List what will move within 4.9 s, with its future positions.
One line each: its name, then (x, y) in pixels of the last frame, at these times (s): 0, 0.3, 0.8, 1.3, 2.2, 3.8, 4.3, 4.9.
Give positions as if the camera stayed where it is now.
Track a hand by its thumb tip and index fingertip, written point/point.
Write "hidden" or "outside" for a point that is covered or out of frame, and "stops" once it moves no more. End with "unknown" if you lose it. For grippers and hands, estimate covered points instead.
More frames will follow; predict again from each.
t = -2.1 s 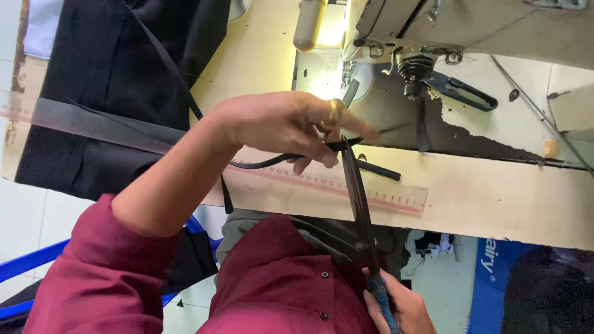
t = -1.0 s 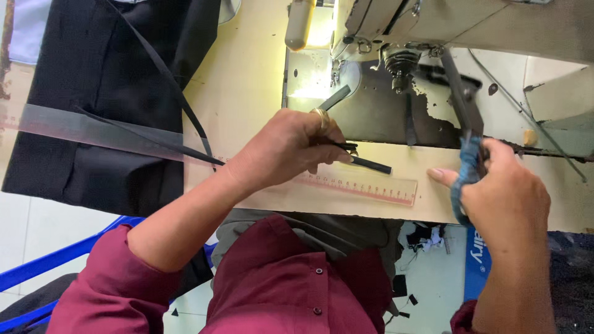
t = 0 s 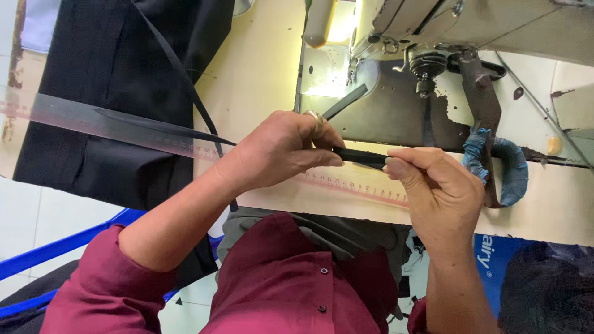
large scissors with blue-wrapped handles: (485, 121) (485, 121) (485, 121) (483, 133) (384, 223) hidden hidden (499, 145)
long black fabric strip: (227, 143) (221, 141) (226, 144) (204, 146) (200, 142) (251, 165) (263, 159) (221, 152)
short black fabric piece: (364, 156) (363, 152) (356, 147) (393, 127) stops
left hand: (340, 162)/(341, 155) (330, 149)/(337, 149) (319, 140)/(320, 147) (316, 128)/(295, 142) (318, 112)/(314, 126) (302, 183)/(320, 168) (320, 181)/(324, 166) (368, 179)/(376, 167)
right hand: (390, 159)/(393, 153) (392, 157)/(393, 153) (385, 155)/(387, 148) (473, 191)/(504, 143) (381, 259)/(381, 257) unknown

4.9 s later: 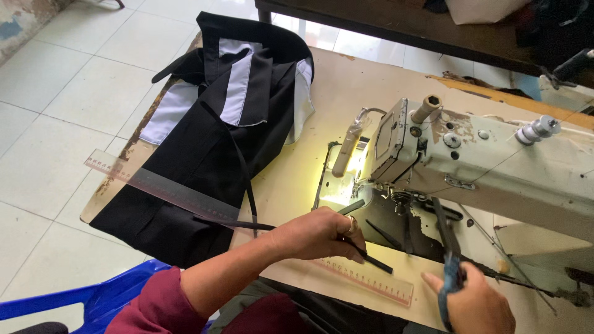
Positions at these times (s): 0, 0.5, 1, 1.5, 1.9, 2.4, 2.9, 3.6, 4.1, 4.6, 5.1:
large scissors with blue-wrapped handles: (451, 255) (439, 234) (439, 234) (439, 234) (439, 234) (439, 234) (439, 234) (442, 235) (447, 285) (356, 327) (359, 325)
long black fabric strip: (265, 227) (269, 228) (263, 229) (249, 229) (329, 236) (327, 220) (329, 211) (328, 208) (329, 209) (341, 219) (344, 225)
short black fabric piece: hidden hidden hidden (353, 247) (347, 239) (347, 228) (345, 224) (355, 229) stops
left hand: (360, 261)/(365, 253) (368, 266)/(364, 247) (354, 255)/(358, 241) (338, 250)/(341, 245) (328, 238)/(322, 238) (323, 220)/(328, 220) (324, 210)/(324, 215) (320, 208)/(318, 216) (321, 211)/(316, 216) (336, 219)/(333, 224) (338, 228)/(340, 217)
right hand: (423, 275)/(453, 269) (383, 266)/(392, 246) (371, 252)/(367, 252) (370, 252)/(366, 252) (368, 244)/(366, 247) (371, 236)/(368, 238) (366, 239)/(365, 237) (436, 283)/(458, 247) outside outside outside

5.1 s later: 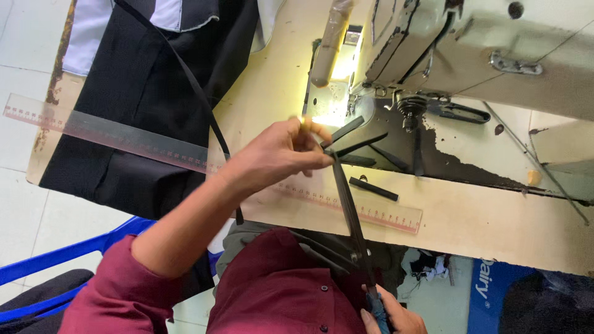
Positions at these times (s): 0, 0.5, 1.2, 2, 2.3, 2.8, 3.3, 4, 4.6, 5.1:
large scissors with blue-wrapped handles: (362, 253) (361, 261) (487, 170) (480, 168) stops
long black fabric strip: (336, 155) (295, 179) (335, 184) (367, 199) (350, 214) (352, 218) (348, 203) (337, 201) (325, 185) (310, 177)
short black fabric piece: hidden hidden hidden hidden (368, 198) (367, 200) (366, 201) (368, 204) (365, 191) (357, 185)
left hand: (328, 159)/(331, 145) (328, 183)/(331, 179) (356, 193)/(352, 196) (366, 202)/(373, 213) (361, 197)/(365, 198) (369, 205)/(370, 211) (368, 218)/(370, 192) (365, 206)/(361, 201) (340, 193)/(345, 180) (332, 182)/(336, 177)
right hand: (362, 305)/(362, 284) (365, 309)/(367, 284) (446, 201)/(482, 196) (379, 207)/(390, 200) (379, 208)/(391, 211) (381, 210)/(388, 194) (384, 204)/(387, 198) (377, 209)/(386, 201) (389, 201)/(391, 191) (384, 196)/(389, 188)

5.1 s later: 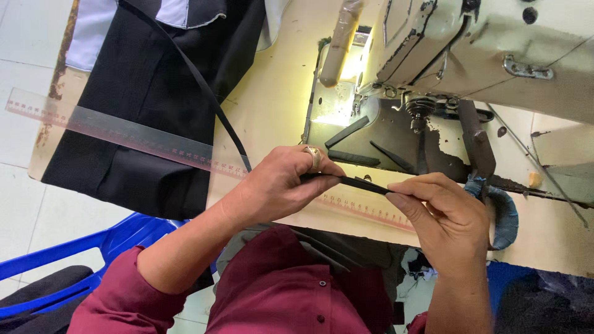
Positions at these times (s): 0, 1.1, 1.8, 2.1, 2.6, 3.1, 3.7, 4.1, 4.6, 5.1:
large scissors with blue-wrapped handles: (482, 167) (481, 174) (415, 262) (358, 264) (354, 255) (353, 260) (351, 279) (472, 232) (477, 166) (474, 166)
long black fabric strip: (317, 176) (312, 146) (309, 140) (323, 152) (325, 157) (317, 170) (312, 174) (330, 176) (330, 194) (348, 206)
short black fabric piece: (364, 185) (365, 154) stops
left hand: (341, 181)/(344, 177) (305, 146)/(304, 151) (303, 143)/(301, 145) (319, 153)/(316, 157) (320, 157)/(318, 161) (313, 174)/(333, 148) (319, 192)/(325, 192) (336, 187)/(340, 180) (352, 205)/(350, 196) (363, 213)/(363, 208)
right hand: (391, 197)/(396, 188) (463, 229)/(489, 185) (432, 302)/(421, 300) (357, 316)/(365, 286) (355, 310)/(361, 278) (349, 310)/(351, 295) (352, 328)/(350, 313) (442, 273)/(468, 255) (453, 216)/(491, 175) (368, 218)/(376, 202)

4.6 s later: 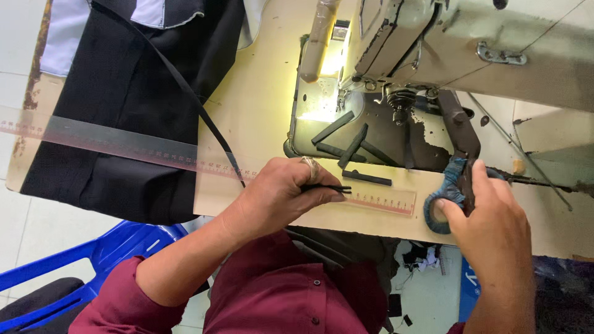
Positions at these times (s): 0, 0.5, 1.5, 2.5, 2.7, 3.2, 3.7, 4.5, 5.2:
large scissors with blue-wrapped handles: (464, 153) (460, 152) (460, 152) (460, 152) (457, 150) (462, 197) (356, 250) (350, 262) (462, 217)
long black fabric strip: (320, 187) (338, 199) (309, 181) (296, 137) (304, 133) (312, 131) (327, 140) (289, 180) (323, 164)
short black fabric piece: hidden (355, 201) (338, 188) (358, 164) stops
left hand: (342, 197)/(340, 189) (354, 205)/(353, 200) (321, 188)/(323, 182) (286, 138)/(286, 146) (296, 136)/(297, 140) (305, 133)/(298, 139) (321, 144)/(317, 149) (303, 186)/(325, 177) (342, 147)/(336, 147)
right hand: (443, 203)/(479, 162) (359, 210)/(366, 192) (359, 197)/(360, 191) (451, 221)/(476, 185) (447, 206)/(481, 170) (457, 255)/(460, 248) (352, 307)/(358, 277) (352, 315)/(353, 283) (435, 264)/(453, 252)

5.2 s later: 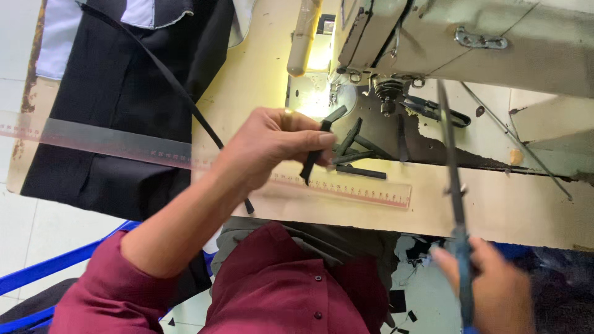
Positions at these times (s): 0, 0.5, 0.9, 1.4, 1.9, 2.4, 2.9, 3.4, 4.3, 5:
large scissors with blue-wrapped handles: (458, 209) (477, 146) (480, 150) stops
long black fabric strip: (314, 158) (312, 174) (349, 194) (350, 192) (346, 194) (349, 195) (349, 193) (347, 200) (350, 194) (359, 160)
left hand: (331, 141)/(327, 141) (335, 152)/(327, 155) (358, 185)/(358, 177) (339, 196)/(343, 180) (328, 192)/(337, 183) (323, 189)/(336, 184) (320, 193)/(331, 191) (329, 212)/(340, 209) (355, 198)/(350, 201) (341, 163)/(340, 170)
right hand: (433, 258)/(451, 245) (449, 198)/(482, 176) (386, 205)/(394, 181) (356, 208)/(359, 194) (352, 211)/(359, 189) (358, 213)/(375, 181) (356, 212)/(362, 181) (366, 200)/(360, 204) (362, 196)/(361, 194) (482, 213)/(507, 192)

